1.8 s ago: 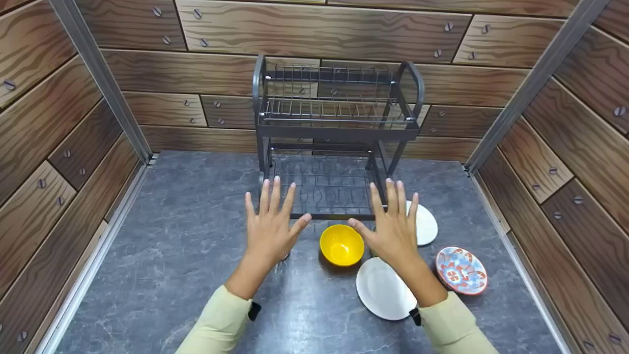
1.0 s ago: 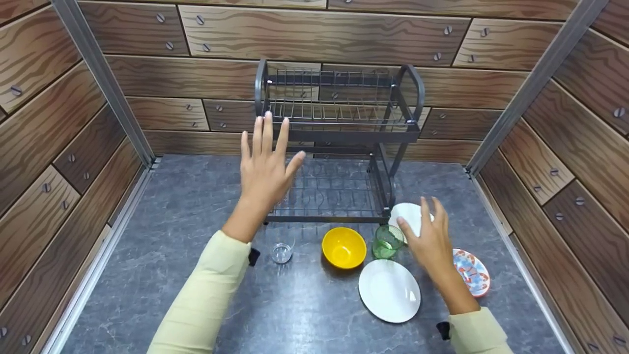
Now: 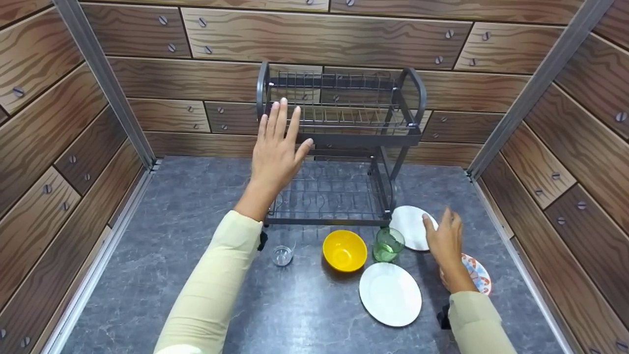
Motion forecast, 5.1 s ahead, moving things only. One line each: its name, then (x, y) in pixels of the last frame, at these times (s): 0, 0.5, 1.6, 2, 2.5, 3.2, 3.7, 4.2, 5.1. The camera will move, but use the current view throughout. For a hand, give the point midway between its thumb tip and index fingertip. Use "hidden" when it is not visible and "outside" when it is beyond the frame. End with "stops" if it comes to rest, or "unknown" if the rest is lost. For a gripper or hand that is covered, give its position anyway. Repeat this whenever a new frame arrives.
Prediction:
white plate: (414, 228) (414, 228) (414, 228) (414, 228) (414, 227) (414, 223) (417, 218) (436, 203) (474, 136)
right hand: (442, 215) (440, 220) (438, 231) (436, 236) (434, 237) (435, 231) (441, 224) (462, 211) (504, 151)

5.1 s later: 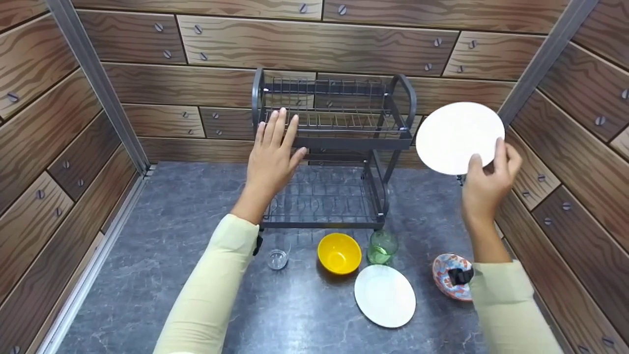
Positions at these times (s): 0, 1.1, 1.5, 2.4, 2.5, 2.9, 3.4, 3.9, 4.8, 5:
white plate: (460, 138) (431, 95) (415, 94) (400, 91) (400, 92) (397, 95) stops
right hand: (491, 154) (461, 105) (443, 101) (422, 90) (421, 91) (417, 92) (413, 93) (413, 92) (429, 102) (431, 120)

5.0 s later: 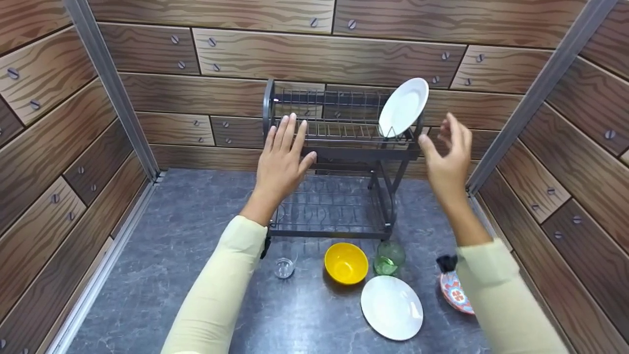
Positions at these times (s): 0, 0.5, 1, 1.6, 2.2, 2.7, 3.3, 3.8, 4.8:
white plate: (391, 308) (391, 308) (391, 308) (391, 308) (392, 308) (392, 309) (394, 309) (401, 306) (414, 274)
right hand: (440, 132) (449, 195) (448, 250) (436, 298) (428, 306) (428, 310) (429, 310) (435, 305) (451, 272)

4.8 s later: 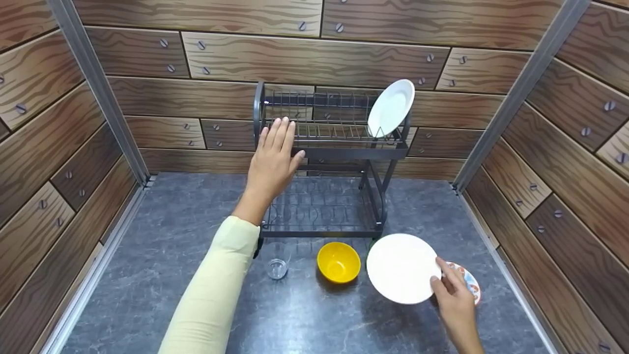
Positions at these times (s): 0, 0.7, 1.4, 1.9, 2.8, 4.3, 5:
white plate: (404, 268) (412, 215) (410, 168) (407, 135) (393, 108) (381, 106) (377, 107)
right hand: (440, 267) (451, 218) (451, 172) (449, 137) (427, 106) (403, 106) (393, 106)

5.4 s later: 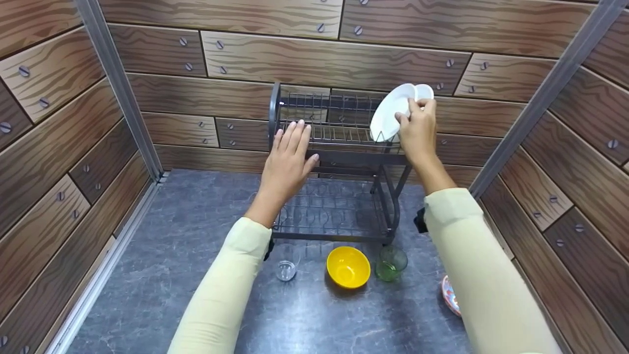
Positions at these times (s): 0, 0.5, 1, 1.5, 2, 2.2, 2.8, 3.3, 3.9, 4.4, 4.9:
right hand: (410, 113) (408, 114) (410, 114) (420, 115) (432, 143) (431, 167) (421, 236) (415, 263) (405, 262) (402, 263) (410, 255)

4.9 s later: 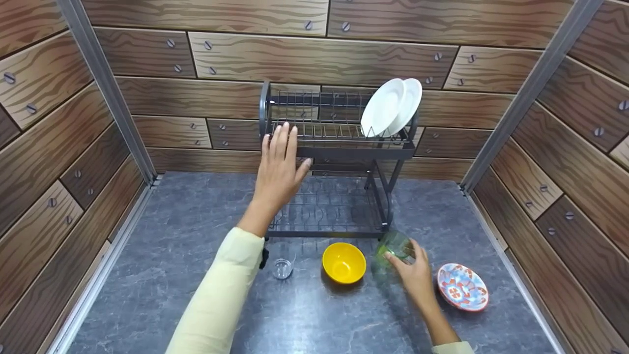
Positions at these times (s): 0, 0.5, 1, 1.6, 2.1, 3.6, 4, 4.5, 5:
green drinking glass: (394, 251) (384, 245) (361, 255) (349, 261) (344, 262) (309, 215) (307, 205) (305, 202) (301, 196)
left hand: (312, 152) (315, 210) (340, 254) (344, 266) (342, 266) (320, 210) (316, 200) (317, 196) (312, 190)
right hand: (404, 249) (399, 247) (383, 255) (374, 260) (370, 260) (371, 240) stops

